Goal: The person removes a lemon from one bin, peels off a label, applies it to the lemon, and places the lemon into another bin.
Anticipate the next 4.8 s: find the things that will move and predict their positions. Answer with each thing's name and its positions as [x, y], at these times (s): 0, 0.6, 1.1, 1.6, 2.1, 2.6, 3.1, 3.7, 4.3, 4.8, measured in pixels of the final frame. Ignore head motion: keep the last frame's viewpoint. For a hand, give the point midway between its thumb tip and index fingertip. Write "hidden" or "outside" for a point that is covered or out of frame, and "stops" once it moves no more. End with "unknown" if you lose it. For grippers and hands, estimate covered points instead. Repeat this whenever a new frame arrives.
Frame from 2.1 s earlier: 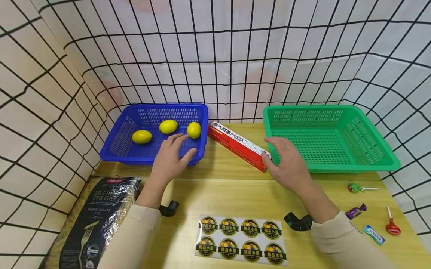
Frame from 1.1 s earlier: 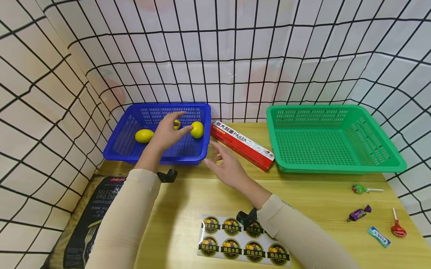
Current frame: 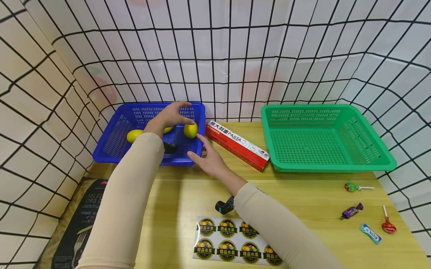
yellow lemon: [191, 130] [191, 130] [192, 129] [191, 129] [191, 129] [191, 127] [184, 123] [180, 117] [176, 134] [182, 154]
left hand: [196, 114] [196, 121] [198, 127] [198, 129] [197, 129] [197, 128] [191, 124] [189, 116] [185, 133] [189, 153]
right hand: [196, 143] [195, 143] [196, 144] [196, 144] [196, 144] [196, 144] [196, 144] [195, 144] [194, 143] [204, 150]

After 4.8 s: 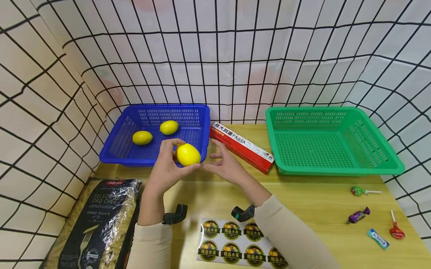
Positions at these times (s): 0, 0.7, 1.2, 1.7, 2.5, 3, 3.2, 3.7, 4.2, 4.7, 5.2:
yellow lemon: [188, 155] [205, 180] [227, 184] [234, 179] [236, 176] stops
round black and gold label: [274, 232] [274, 232] [274, 232] [274, 232] [271, 231] [264, 225] [259, 220] [254, 213] stops
white sheet of round labels: [242, 242] [242, 242] [242, 242] [242, 242] [241, 241] [233, 235] [230, 232] [226, 224] stops
left hand: [194, 155] [215, 177] [235, 175] [239, 168] [237, 166] [236, 167] [241, 190] [246, 214] stops
right hand: [209, 152] [233, 189] [263, 202] [274, 224] [267, 226] [259, 221] [255, 216] [252, 210] [257, 211] stops

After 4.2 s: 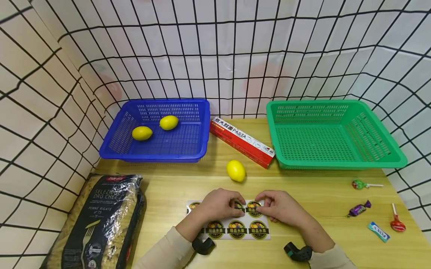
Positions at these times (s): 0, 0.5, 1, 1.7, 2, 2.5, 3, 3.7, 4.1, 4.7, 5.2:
round black and gold label: [255, 208] [255, 208] [254, 208] [255, 208] [254, 208] [256, 208] [257, 208] [250, 192] [241, 177] [235, 166] [235, 166]
white sheet of round labels: [227, 219] [227, 220] [228, 219] [227, 219] [227, 219] [228, 219] [232, 228] stops
right hand: [258, 206] [257, 205] [258, 204] [258, 204] [258, 203] [260, 203] [262, 201] [260, 187] [252, 172] [246, 158] [244, 159]

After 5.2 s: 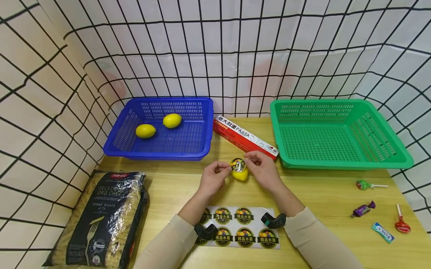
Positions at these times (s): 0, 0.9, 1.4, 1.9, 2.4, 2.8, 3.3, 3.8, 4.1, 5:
yellow lemon: [240, 170] [240, 170] [240, 170] [239, 171] [239, 168] [240, 165] [249, 170] [246, 170] [244, 171] [237, 178]
round black and gold label: [238, 165] [237, 166] [238, 167] [239, 168] [240, 167] [240, 165] [252, 173] [248, 174] [246, 176] [239, 182]
left hand: [234, 168] [234, 169] [234, 170] [235, 170] [235, 166] [240, 164] [249, 171] [247, 171] [246, 171] [238, 173]
right hand: [247, 158] [246, 159] [246, 160] [249, 166] [249, 167] [251, 163] [248, 165] [252, 163] [252, 162] [245, 167]

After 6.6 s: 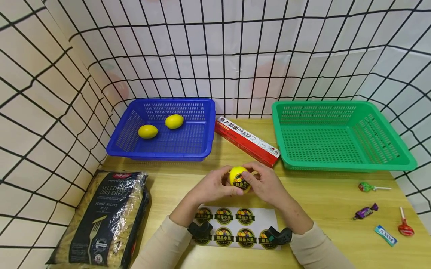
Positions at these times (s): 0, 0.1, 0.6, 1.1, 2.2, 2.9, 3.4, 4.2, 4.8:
yellow lemon: [240, 179] [239, 178] [240, 177] [241, 177] [237, 177] [249, 167] [277, 147] [299, 139] [298, 144]
round black and gold label: [242, 182] [240, 180] [241, 180] [244, 180] [239, 179] [251, 170] [278, 149] [303, 141] [305, 147]
left hand: [245, 184] [244, 183] [244, 183] [247, 184] [239, 173] [252, 166] [280, 145] [304, 139] [305, 145]
right hand: [243, 171] [243, 171] [244, 178] [247, 180] [318, 162] [327, 159] stops

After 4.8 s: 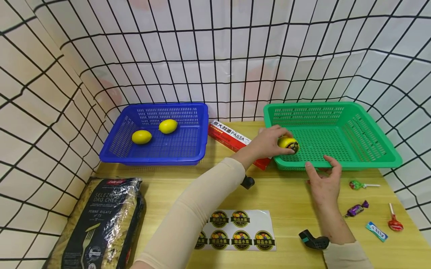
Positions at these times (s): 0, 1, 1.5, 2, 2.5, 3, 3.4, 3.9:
yellow lemon: [288, 145] [300, 156] stops
round black and gold label: [293, 147] [300, 153] stops
left hand: [296, 145] [258, 153] [234, 152] [207, 139] [189, 129] [175, 121] [167, 117] [170, 115]
right hand: [318, 159] [317, 159] [293, 163] [250, 170] [216, 165] [197, 151] [197, 146] [197, 145]

